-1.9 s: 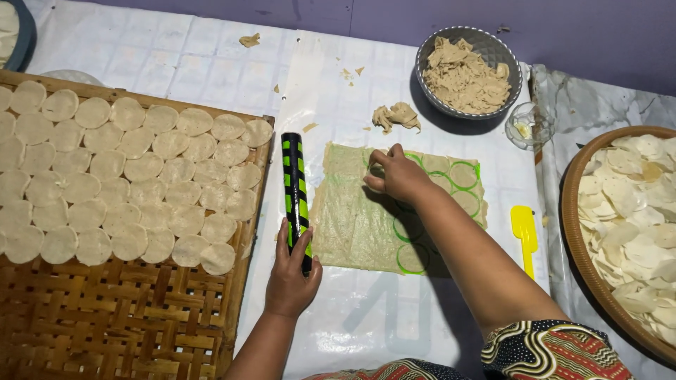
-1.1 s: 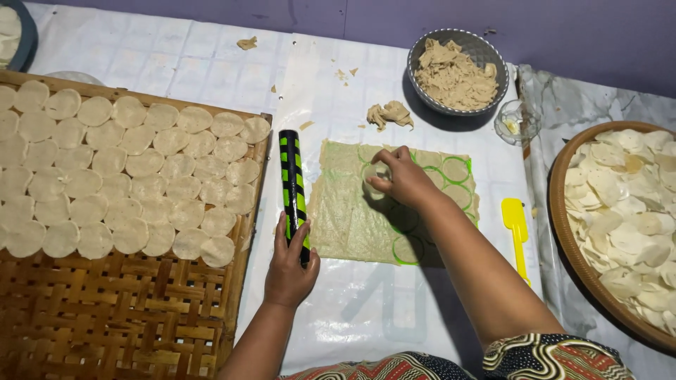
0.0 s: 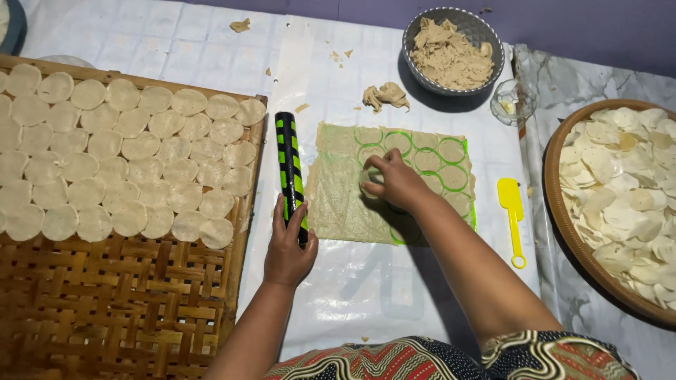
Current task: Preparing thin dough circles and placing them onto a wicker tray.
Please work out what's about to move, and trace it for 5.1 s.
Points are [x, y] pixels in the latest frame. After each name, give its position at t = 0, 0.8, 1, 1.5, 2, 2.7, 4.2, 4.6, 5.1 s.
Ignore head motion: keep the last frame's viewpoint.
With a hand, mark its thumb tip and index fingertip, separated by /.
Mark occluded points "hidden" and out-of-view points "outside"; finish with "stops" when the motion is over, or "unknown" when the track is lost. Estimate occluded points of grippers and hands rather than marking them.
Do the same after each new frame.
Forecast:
small clear round cutter: [371, 179] [373, 213] [374, 208] [342, 220] [340, 219] [336, 192] [333, 164] [332, 136] [329, 134]
right hand: [363, 189]/[368, 172] [363, 225]/[366, 209] [363, 219]/[366, 205] [332, 231]/[335, 215] [330, 231]/[335, 215] [325, 205]/[329, 189] [323, 173]/[328, 162] [323, 137]/[327, 124] [321, 146]/[324, 126]

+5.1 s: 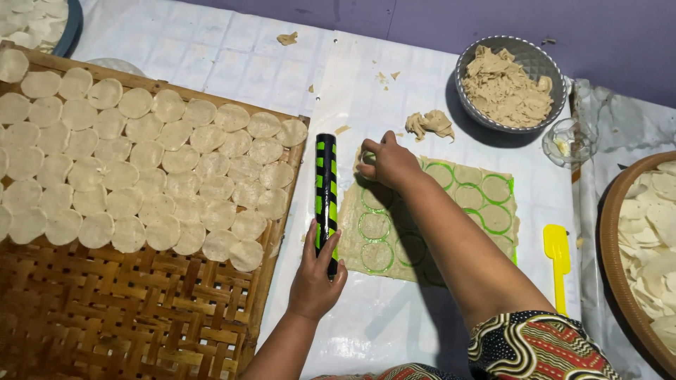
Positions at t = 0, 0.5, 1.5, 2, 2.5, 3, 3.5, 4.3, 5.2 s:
small clear round cutter: [368, 158] [391, 126] stops
crumpled dough scrap: hidden hidden [509, 228] [517, 224] [520, 202] [515, 184] [490, 170] [525, 248] [454, 327]
right hand: [359, 171]/[364, 150] [385, 130]/[387, 108] [510, 234]/[512, 229] [520, 230]/[521, 231] [533, 200]/[531, 197] [519, 187]/[526, 185] [493, 173]/[498, 168] [529, 252]/[533, 239] [453, 342]/[463, 325]

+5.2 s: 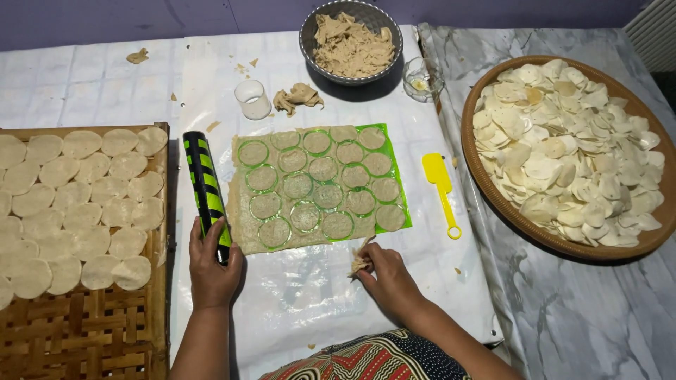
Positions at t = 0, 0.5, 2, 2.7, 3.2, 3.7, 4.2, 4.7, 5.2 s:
yellow plastic spatula: [440, 180] [440, 180] [440, 180] [444, 184] [445, 212] [440, 236] [444, 237] [434, 241] [428, 239]
crumpled dough scrap: [359, 263] [366, 241] [362, 259] stops
right hand: [359, 275]/[362, 257] [365, 244]/[373, 235] [379, 234]/[377, 235] [437, 221]/[437, 206] [448, 244]/[444, 224] [452, 268]/[440, 248] [460, 266]/[451, 260] [447, 259]/[438, 244] [446, 257]/[433, 239]

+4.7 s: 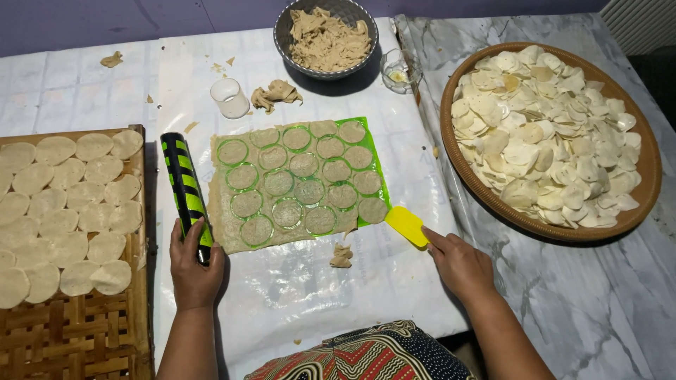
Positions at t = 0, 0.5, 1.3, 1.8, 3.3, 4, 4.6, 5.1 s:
yellow plastic spatula: [411, 229] [405, 227] [361, 239] [302, 251] [379, 212] [389, 201] [336, 208] [277, 228]
thin dough circle: [372, 210] [370, 211] [327, 234] [270, 251] [95, 298] stops
thin dough circle: [367, 183] [367, 183] [367, 183] [367, 183] [367, 183] [375, 179] [312, 191] [248, 222]
left hand: [217, 246]/[203, 221] [214, 247]/[201, 223] [291, 224]/[331, 241] [261, 250]/[264, 245] [81, 290]/[63, 280] [114, 285]/[101, 267] [225, 246]/[237, 228] [226, 247]/[234, 231]
right hand: [431, 248]/[423, 234] [430, 246]/[418, 229] [393, 255]/[376, 237] [340, 260]/[319, 243] [399, 238]/[397, 220] [405, 220]/[400, 211] [364, 228]/[353, 208] [311, 246]/[295, 227]

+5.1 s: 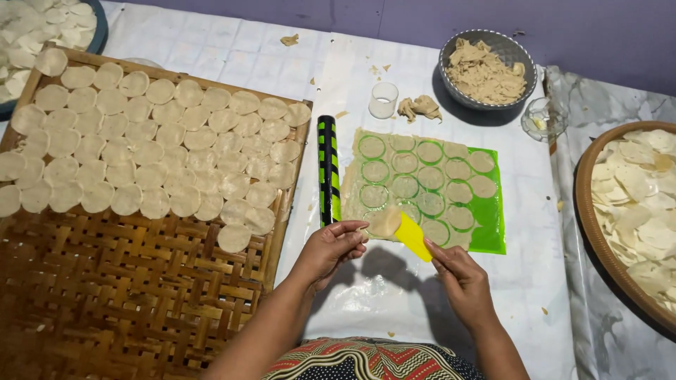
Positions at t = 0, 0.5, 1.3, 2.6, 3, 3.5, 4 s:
yellow plastic spatula: [413, 237] [404, 253] [380, 255] [505, 237] [500, 224] [503, 207] [380, 251]
thin dough circle: [384, 222] [375, 245] [217, 235] [212, 235] stops
thin dough circle: [484, 187] [484, 187] [484, 187] [484, 187] [484, 187] [496, 185] [353, 243]
left hand: [360, 237]/[365, 225] [352, 225]/[374, 244] [220, 240]/[220, 233] [211, 233]/[188, 215] [279, 240]/[269, 214] [342, 254]/[343, 233] [344, 242]/[347, 237]
right hand: [435, 265]/[427, 242] [434, 278]/[419, 258] [415, 279]/[398, 258] [518, 259]/[516, 250] [518, 247]/[509, 235] [512, 233]/[512, 220] [413, 271]/[394, 252]

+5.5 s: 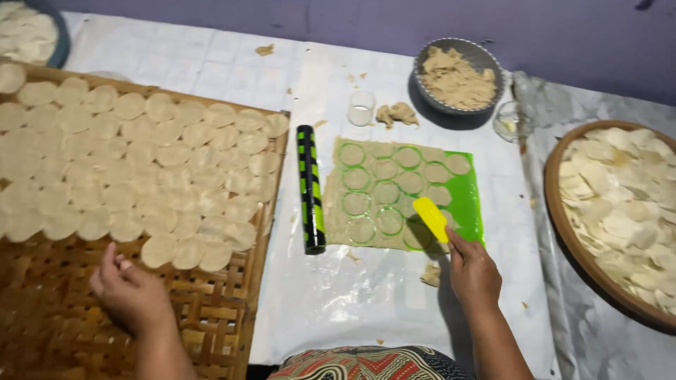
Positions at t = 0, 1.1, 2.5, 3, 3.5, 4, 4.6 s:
yellow plastic spatula: [434, 220] [473, 181] [339, 249] [361, 255] [490, 256] [467, 249] [511, 179]
thin dough circle: [457, 164] [461, 163] [138, 243] [132, 249] stops
ragged dough strip: hidden hidden [443, 231] [443, 231] [443, 231] [462, 229] [508, 153]
left hand: [123, 265]/[114, 248] [346, 274]/[318, 232] [115, 254]/[88, 235] [111, 260]/[73, 242] [294, 253]/[296, 232] [347, 282]/[355, 265] [347, 281]/[353, 265]
right hand: [453, 248]/[449, 232] [482, 204]/[479, 192] [372, 267]/[357, 250] [393, 279]/[379, 260] [508, 286]/[505, 270] [483, 272]/[480, 256] [519, 206]/[523, 189]

